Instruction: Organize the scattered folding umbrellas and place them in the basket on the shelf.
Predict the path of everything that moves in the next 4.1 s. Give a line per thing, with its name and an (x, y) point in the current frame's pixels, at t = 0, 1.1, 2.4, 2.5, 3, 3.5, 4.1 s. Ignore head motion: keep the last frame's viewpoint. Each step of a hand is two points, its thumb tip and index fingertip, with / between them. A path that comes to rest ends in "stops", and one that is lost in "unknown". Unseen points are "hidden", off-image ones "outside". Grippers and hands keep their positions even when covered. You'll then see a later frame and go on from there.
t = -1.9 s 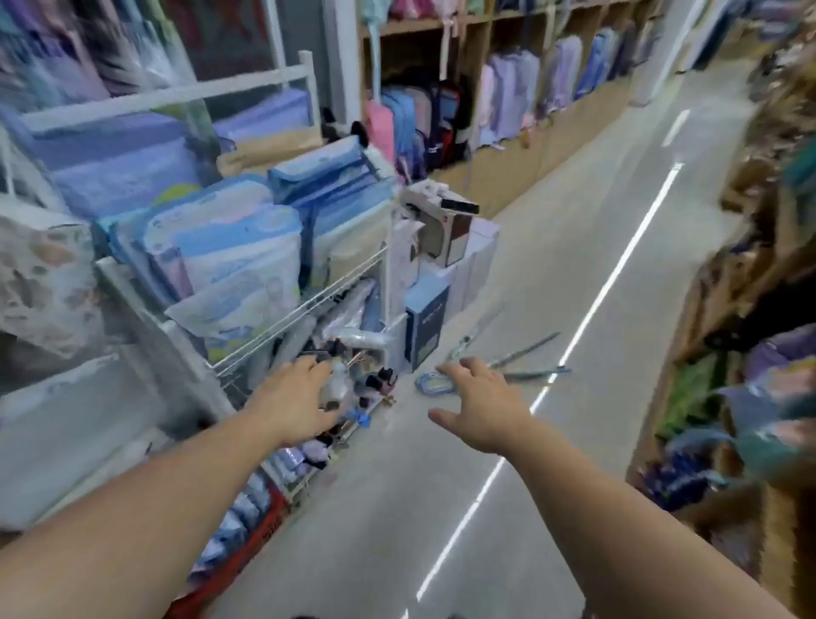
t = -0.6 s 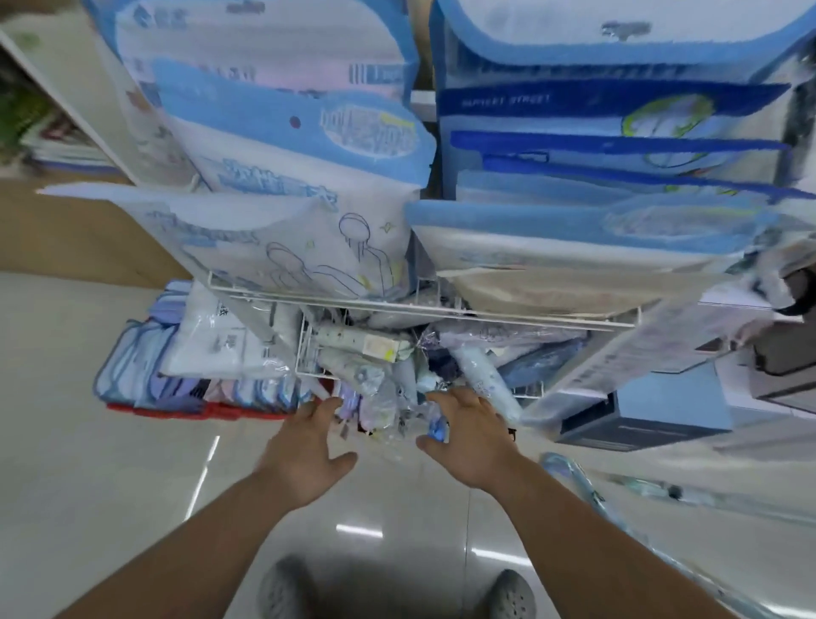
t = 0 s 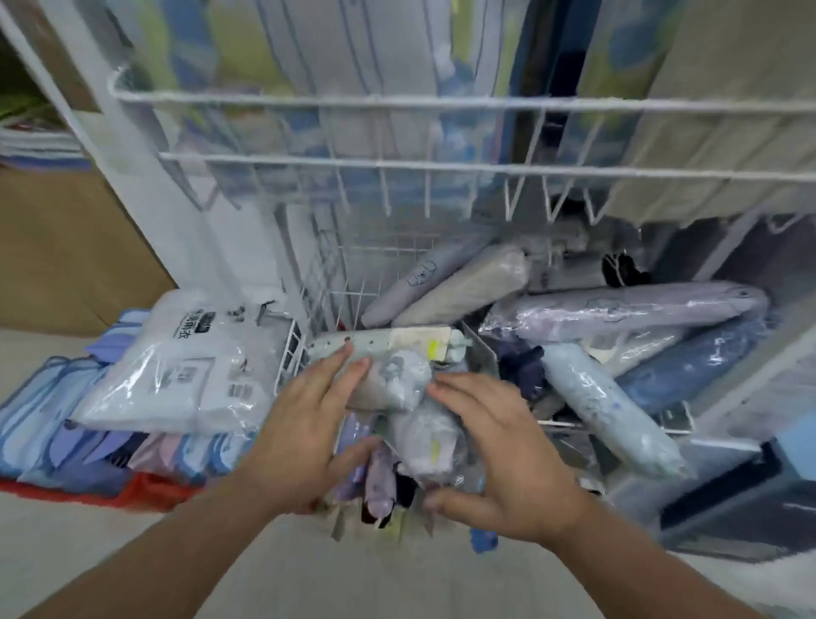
pale gray-blue wrapped umbrella: (386, 382) (398, 333) (590, 308) (598, 304) (582, 318) (494, 316) (322, 354)
white umbrella with yellow cartoon print: (430, 440) (431, 426) (800, 357) outside (687, 289) (655, 276) (658, 268)
left hand: (378, 431)/(364, 353) (388, 370)/(381, 311) (544, 353)/(579, 280) (550, 347)/(586, 276) (556, 340)/(593, 269) (478, 343)/(490, 269) (339, 314)/(327, 286)
right hand: (420, 492)/(428, 384) (415, 449)/(420, 398) outside outside (687, 339)/(717, 329) (617, 341)/(665, 289) (385, 363)/(374, 320)

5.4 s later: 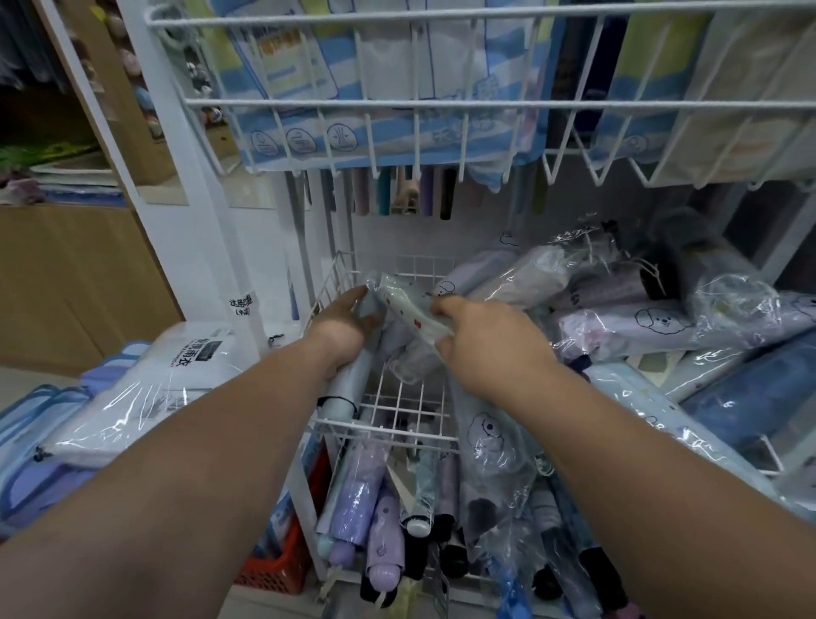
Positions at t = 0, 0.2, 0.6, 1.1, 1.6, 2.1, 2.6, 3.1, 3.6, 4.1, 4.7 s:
pale gray-blue wrapped umbrella: (356, 354) (353, 353) (354, 345) (331, 395) stops
pale green dotted umbrella with label: (421, 319) (432, 324) (434, 326) (358, 335) (348, 330) (341, 321) (334, 322) stops
slim lavender umbrella with dog print: (469, 276) (469, 276) (469, 276) (469, 276) (469, 276) (469, 276) (469, 276) (470, 284) (448, 301) (387, 307) (370, 356)
off-white wrapped umbrella: (510, 291) (510, 291) (510, 291) (510, 291) (510, 291) (510, 291) (455, 339) (473, 320) (455, 334) (410, 332) (401, 347)
left hand: (380, 309)/(364, 283) (373, 341)/(358, 297) (356, 358)/(363, 331) (330, 333)/(335, 308) (334, 378)/(338, 335) (323, 392)/(331, 375) (405, 371)/(411, 326) (471, 342)/(457, 285) (466, 347)/(436, 291) (437, 335)/(395, 305) (368, 365)/(360, 317)
right hand: (449, 335)/(429, 304) (442, 328)/(435, 292) (440, 320)/(439, 289) (365, 335)/(369, 311) (352, 367)/(364, 324) (335, 365)/(341, 328) (452, 315)/(452, 289) (502, 330)/(516, 269) (501, 334)/(512, 281) (443, 300)/(444, 272) (412, 382)/(405, 310)

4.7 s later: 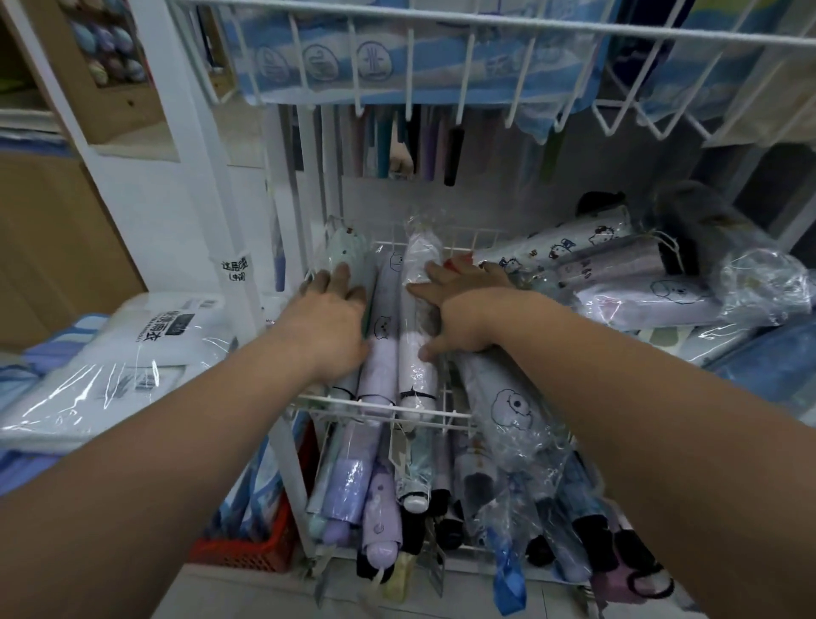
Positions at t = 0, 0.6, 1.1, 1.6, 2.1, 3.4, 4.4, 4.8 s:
slim lavender umbrella with dog print: (381, 329) (397, 311) stops
off-white wrapped umbrella: (420, 319) (440, 316) stops
gray-blue umbrella with dog print: (506, 402) (506, 402) (506, 402) (510, 407) (524, 422) (392, 319) (380, 316) (383, 309)
left hand: (369, 340)/(358, 288) (405, 378)/(400, 324) (427, 364)/(435, 315) (420, 355)/(437, 335) (531, 373)/(488, 335) (423, 352)/(391, 278) (391, 365)/(374, 315) (569, 323)/(545, 286)
right hand: (418, 357)/(407, 281) (432, 373)/(421, 300) (455, 332)/(441, 325) (467, 317)/(451, 320) (523, 362)/(513, 332) (390, 323)/(410, 277) (400, 346)/(410, 306) (607, 287)/(602, 280)

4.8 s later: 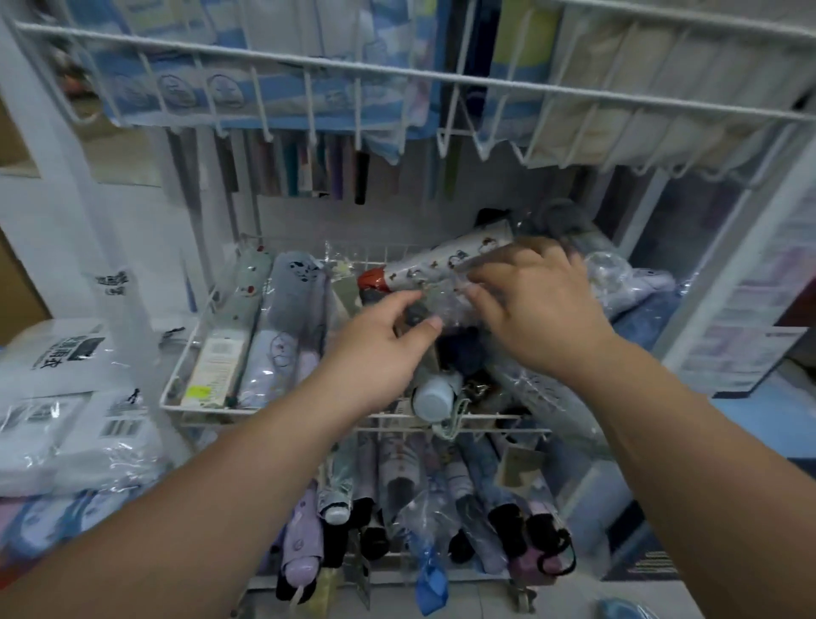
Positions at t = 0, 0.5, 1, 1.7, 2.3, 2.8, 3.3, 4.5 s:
white umbrella with yellow cartoon print: (584, 243) (584, 241) (543, 271) (361, 403) (286, 348) (329, 321) (307, 330) (340, 319)
lilac wrapped umbrella with dog print: (618, 290) (618, 290) (618, 290) (618, 290) (618, 290) (618, 290) (618, 290) (560, 301)
left hand: (439, 314)/(425, 284) (547, 282)/(530, 246) (544, 256)/(542, 246) (346, 443)/(361, 348) (283, 318)/(295, 266) (323, 347)/(311, 312) (314, 370)/(312, 306) (458, 319)/(446, 267)
right hand: (468, 281)/(472, 277) (578, 272)/(568, 239) (536, 343)/(538, 293) (384, 337)/(430, 252) (282, 319)/(316, 273) (327, 314)/(344, 273) (316, 327)/(321, 310) (486, 309)/(489, 272)

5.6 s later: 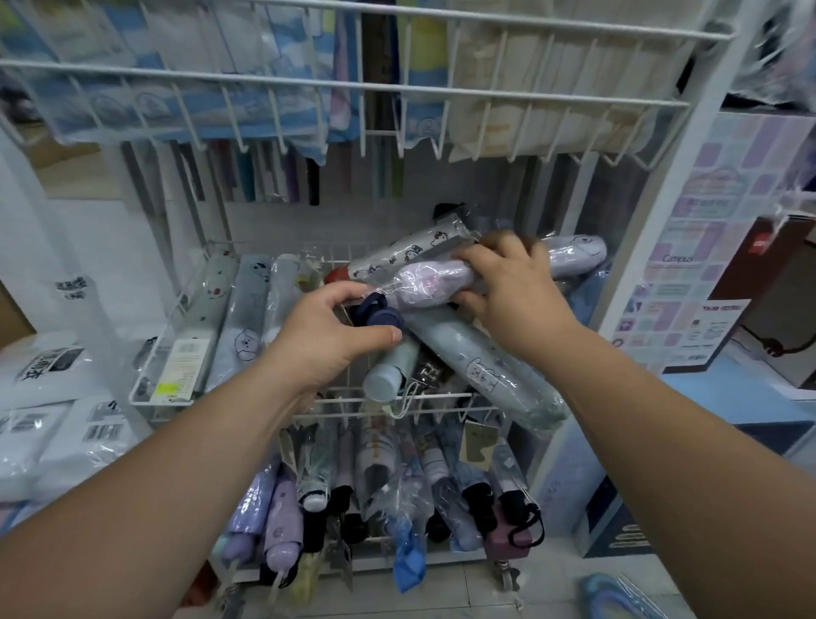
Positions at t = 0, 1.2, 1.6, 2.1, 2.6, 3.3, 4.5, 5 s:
navy floral umbrella: (376, 314) (202, 306) (197, 289) (186, 286) stops
lilac wrapped umbrella with dog print: (491, 271) (252, 313) (246, 314) (254, 324) stops
mint green umbrella: (390, 370) hidden hidden (391, 357) (400, 351) (243, 282) (217, 285) (217, 285)
light blue umbrella with cartoon print: (485, 366) (485, 366) (485, 366) (466, 353) (462, 349) (360, 305) (304, 314) (298, 314)
white cartoon umbrella with red handle: (402, 254) (402, 254) (402, 254) (402, 254) (402, 254) (402, 254) (397, 279) (396, 291)
left hand: (406, 340)/(384, 301) (205, 398)/(221, 327) (219, 339)/(219, 298) (405, 345)/(396, 310) (400, 366)/(408, 322) (214, 308)/(234, 257) (307, 344)/(314, 314) (373, 327)/(346, 317)
right hand: (454, 293)/(455, 256) (296, 310)/(234, 282) (239, 327)/(248, 280) (422, 339)/(427, 299) (456, 361)/(444, 299) (335, 289)/(358, 253) (353, 306)/(359, 295) (420, 305)/(409, 270)

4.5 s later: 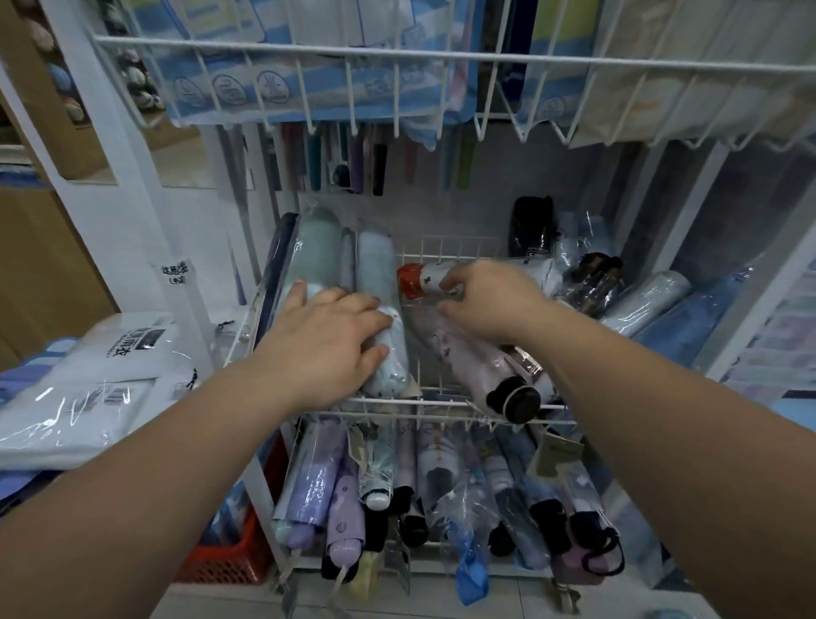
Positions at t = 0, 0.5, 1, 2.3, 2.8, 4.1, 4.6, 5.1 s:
mint green umbrella: (312, 265) (312, 265) (312, 265) (312, 265) (312, 265) (312, 265) (312, 265) (307, 306)
pink umbrella with black handle: (474, 361) (474, 361) (464, 362) (443, 374) (452, 327) (411, 331) stops
white cartoon umbrella with red handle: (478, 277) (476, 288) (477, 311) (438, 303) hidden (439, 333) (438, 317) (438, 317)
left hand: (392, 341)/(396, 310) (463, 327)/(426, 315) (418, 336)/(409, 311) (400, 349)/(403, 304) (401, 346)/(402, 301) (395, 345)/(399, 295) (397, 343)/(390, 297) (327, 321)/(313, 253)
right hand: (438, 304)/(441, 292) (505, 306)/(492, 268) (470, 366)/(462, 320) (411, 343)/(406, 332) (442, 309)/(438, 291) (421, 342)/(449, 321) (421, 300)/(431, 294) (371, 315)/(385, 259)

